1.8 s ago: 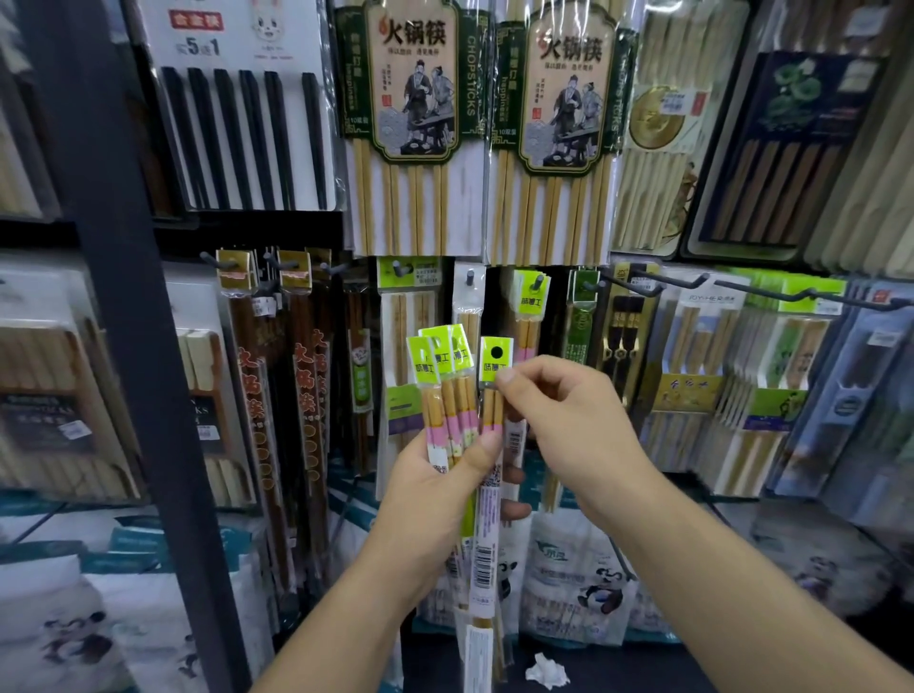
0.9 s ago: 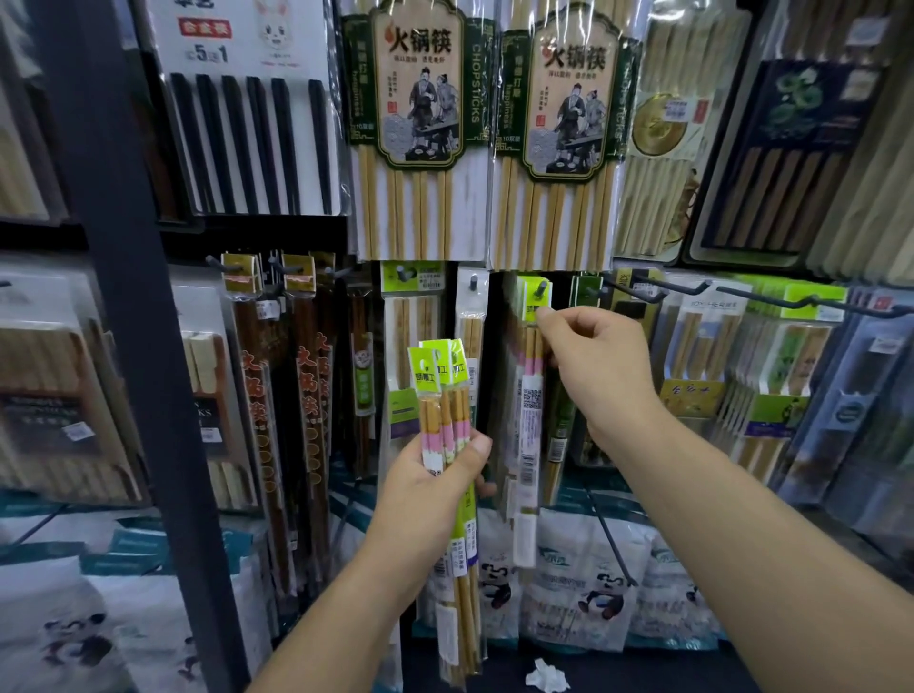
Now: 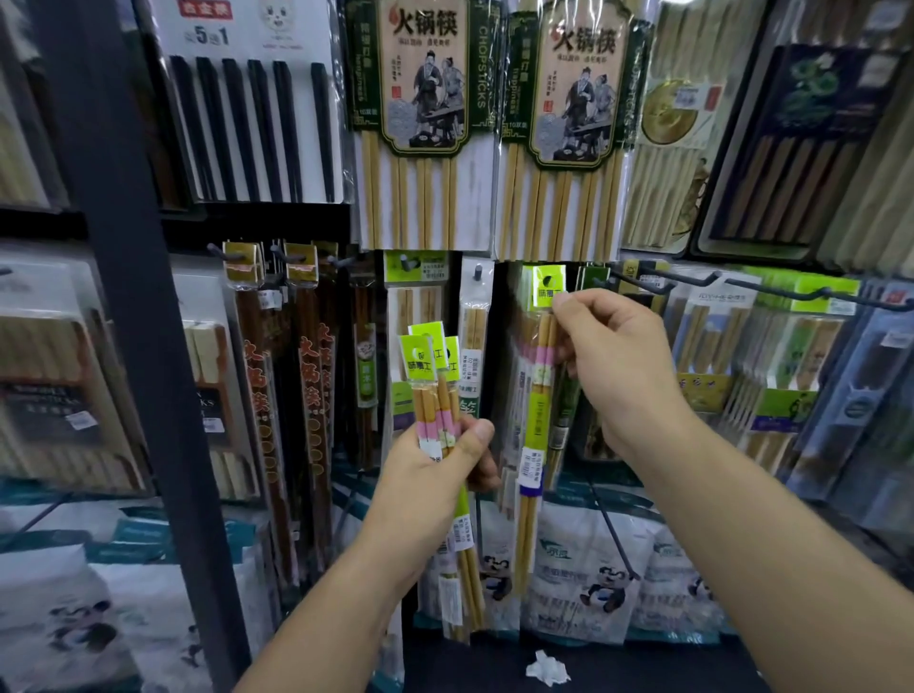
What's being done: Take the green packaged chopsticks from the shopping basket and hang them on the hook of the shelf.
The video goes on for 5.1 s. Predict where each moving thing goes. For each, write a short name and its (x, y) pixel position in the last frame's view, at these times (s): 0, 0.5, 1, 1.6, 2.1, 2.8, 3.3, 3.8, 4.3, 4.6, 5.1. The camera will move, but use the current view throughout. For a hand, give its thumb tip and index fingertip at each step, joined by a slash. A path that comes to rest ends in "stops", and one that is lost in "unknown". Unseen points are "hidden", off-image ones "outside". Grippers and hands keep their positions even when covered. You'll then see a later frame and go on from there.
lime-tagged chopstick pack: (537, 421) (534, 427) (525, 405) (525, 405) (525, 405) (525, 405) hidden hidden hidden hidden hidden
lime-tagged chopstick pack: hidden hidden (477, 489) (539, 432) (547, 431) (546, 402) hidden hidden hidden hidden hidden
lime-tagged chopstick pack: hidden hidden hidden hidden hidden (454, 488) (467, 494) (529, 430) (530, 430) (530, 412) (528, 414)
lime-tagged chopstick pack: hidden hidden hidden hidden hidden hidden hidden (458, 481) (462, 473) (461, 474) (478, 475)
lime-tagged chopstick pack: (443, 479) (449, 492) (447, 489) (434, 483) (444, 496) (452, 488) (465, 487) (454, 485) (453, 481) (447, 481) (458, 478)
left hand: (480, 423)/(482, 432) (473, 407)/(470, 420) (485, 421)/(491, 423) (449, 397)/(462, 422) (445, 411)/(460, 427) (473, 405)/(486, 419) (460, 399)/(510, 419) (454, 405)/(477, 429) (465, 409)/(488, 414) (469, 408)/(496, 414) (491, 409)/(514, 418)
right hand: (559, 296)/(542, 318) (554, 295)/(539, 322) (511, 355)/(508, 379) (561, 307)/(542, 339) (557, 290)/(543, 325) (548, 327)/(563, 333) (500, 356)/(487, 378) (555, 296)/(540, 324) (554, 296)/(543, 326) (559, 306)/(554, 343) (509, 342)/(496, 360)

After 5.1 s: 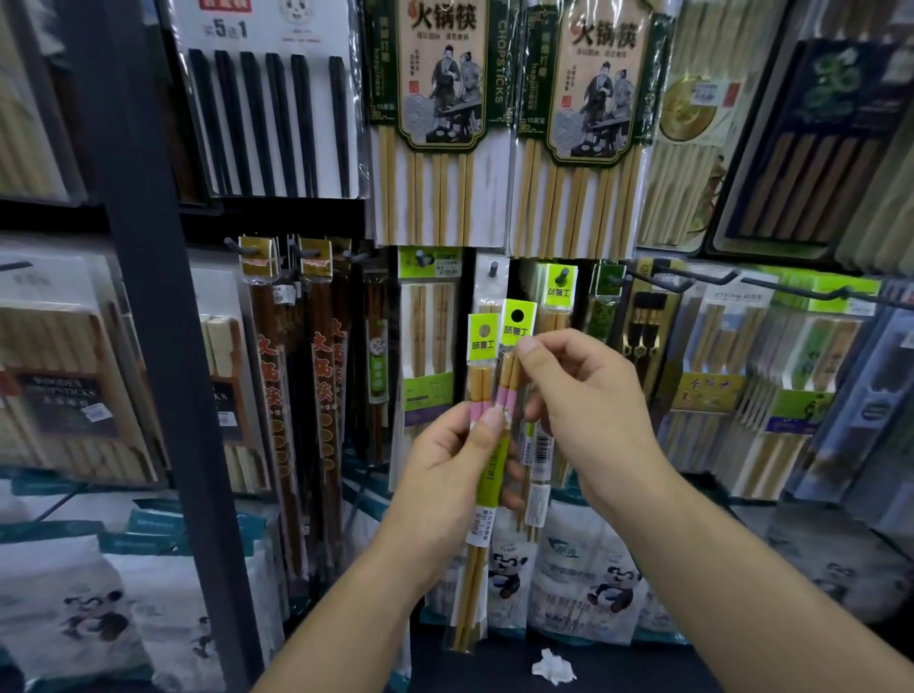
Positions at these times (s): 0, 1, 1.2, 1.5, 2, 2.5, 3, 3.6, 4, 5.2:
lime-tagged chopstick pack: (493, 472) (539, 405) (543, 406) hidden hidden hidden hidden hidden hidden hidden
lime-tagged chopstick pack: (473, 474) (471, 492) (487, 469) (539, 448) (550, 434) (546, 424) (536, 416) (536, 385) (533, 385) hidden
left hand: (507, 406)/(529, 415) (477, 421)/(489, 424) (497, 405)/(506, 411) (553, 376)/(561, 377) (555, 372)/(552, 361) (553, 378)/(548, 377) (559, 322)/(524, 302) (545, 308)/(526, 294) (544, 320)/(525, 297) outside
right hand: (524, 339)/(512, 357) (575, 300)/(574, 339) (583, 323)/(578, 345) (569, 313)/(555, 340) (573, 281)/(566, 309) (574, 289)/(567, 317) (572, 356)/(563, 320) (549, 347)/(535, 324) (549, 352)/(534, 325) outside

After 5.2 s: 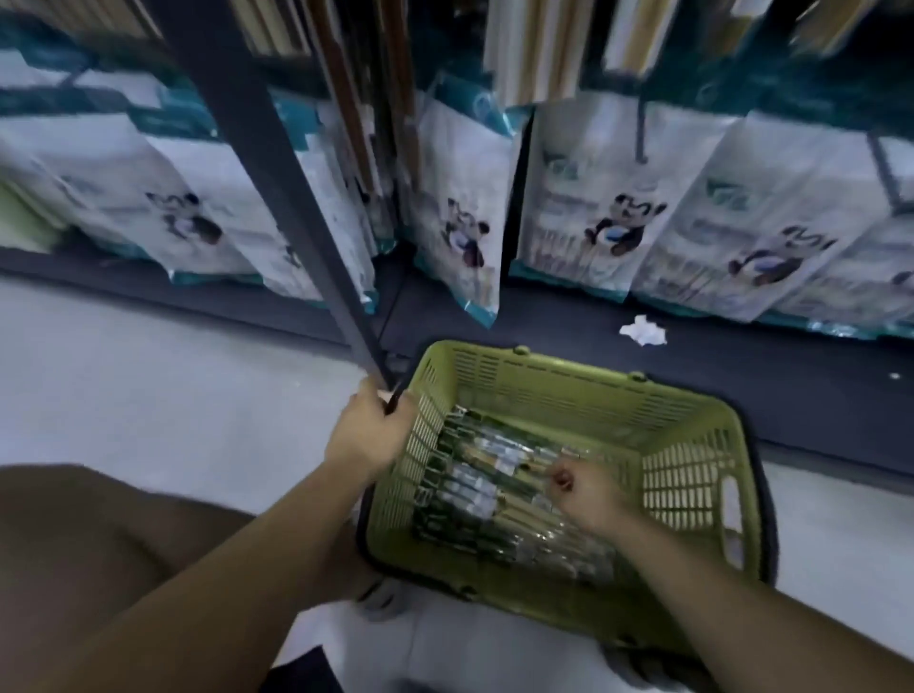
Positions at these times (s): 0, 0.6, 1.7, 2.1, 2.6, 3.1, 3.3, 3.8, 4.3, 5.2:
bunch of dark green chopstick packs: (507, 493) (511, 481) (368, 412) (389, 433) (397, 438) (420, 434) (413, 434) (391, 426) (393, 424) (427, 426)
left hand: (411, 390)/(389, 391) (415, 408)/(403, 419) (392, 363)/(387, 385) (426, 401)/(409, 417) (435, 401)/(415, 413) (447, 388)/(433, 389) (431, 393)/(426, 399) (416, 388)/(393, 406) (418, 386)/(404, 405) (465, 375)/(439, 387)
right hand: (549, 486)/(540, 484) (511, 498)/(510, 469) (488, 481)/(491, 471) (495, 543)/(502, 515) (499, 464)/(510, 470) (417, 435)/(422, 436) (429, 429)/(418, 433) (508, 494)/(511, 470) (513, 501)/(511, 465) (486, 411)/(488, 408)

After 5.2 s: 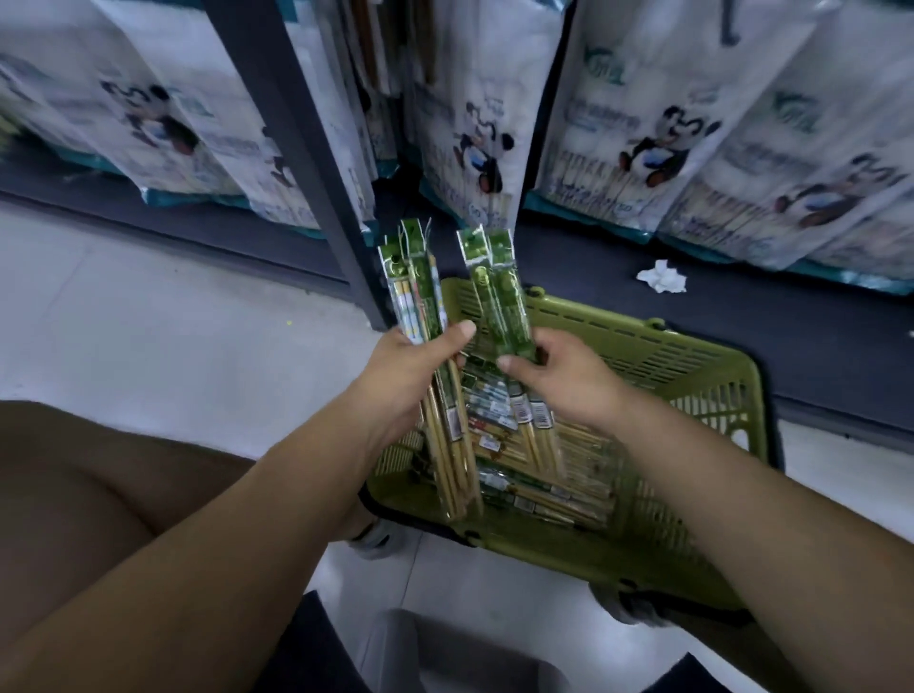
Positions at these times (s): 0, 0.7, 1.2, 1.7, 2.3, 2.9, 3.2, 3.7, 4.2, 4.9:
bunch of dark green chopstick packs: (433, 372) (612, 280) outside outside hidden hidden hidden hidden hidden hidden
dark green chopstick pack: (526, 354) (669, 286) outside hidden hidden hidden hidden hidden hidden hidden
left hand: (477, 318)/(445, 330) (711, 209)/(635, 212) unknown
right hand: (496, 357)/(498, 355) (687, 256)/(669, 169) unknown

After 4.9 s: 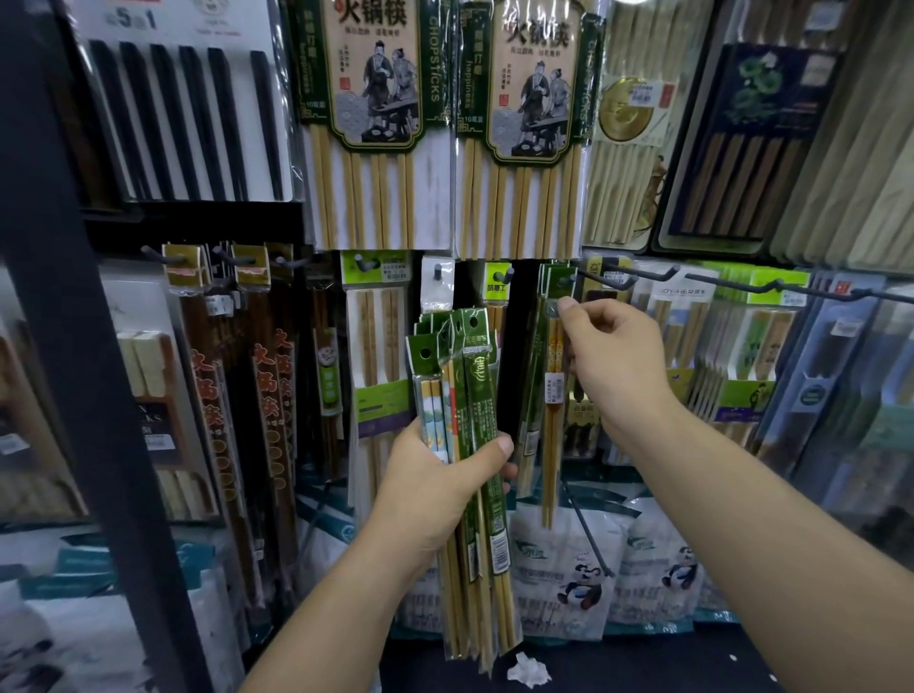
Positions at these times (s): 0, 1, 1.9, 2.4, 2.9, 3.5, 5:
dark green chopstick pack: hidden (548, 427) (544, 390) (547, 395) hidden hidden hidden
dark green chopstick pack: hidden (485, 469) (494, 473) (509, 482) (563, 416) (552, 403) hidden
dark green chopstick pack: hidden hidden hidden hidden hidden (484, 481) (551, 403)
left hand: (505, 440)/(483, 422) (506, 438)/(481, 420) (519, 447)/(485, 423) (533, 456)/(508, 421) (508, 450)/(492, 437) (509, 442)/(484, 429) (503, 447)/(490, 434)
right hand: (566, 293)/(555, 323) (576, 298)/(561, 316) (578, 301)/(570, 327) (523, 341)/(517, 360) (584, 285)/(577, 314) (580, 297)/(574, 326) (582, 290)/(586, 337)

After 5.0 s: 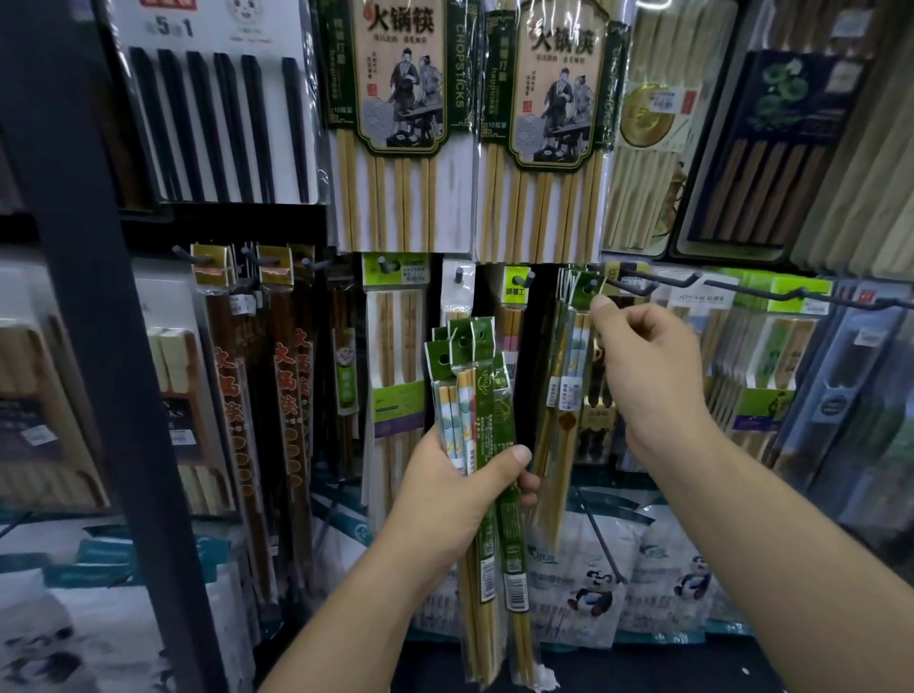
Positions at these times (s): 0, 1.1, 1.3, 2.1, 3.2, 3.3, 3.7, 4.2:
dark green chopstick pack: (507, 514) (574, 404) (567, 411) (561, 403) hidden hidden hidden hidden
dark green chopstick pack: hidden hidden hidden (502, 482) (574, 427) (579, 428) (567, 399) (567, 399)
left hand: (520, 449)/(507, 436) (507, 450)/(504, 443) (507, 450)/(503, 442) (520, 450)/(526, 434) (524, 423)/(497, 440) (506, 412)/(498, 438) (485, 407)/(485, 444) (487, 408)/(510, 434)
right hand: (602, 295)/(605, 341) (610, 273)/(593, 308) (609, 268)/(595, 308) (535, 339)/(528, 359) (601, 288)/(591, 323) (600, 292)/(594, 331) (577, 324)/(578, 344) (512, 360)/(513, 379)

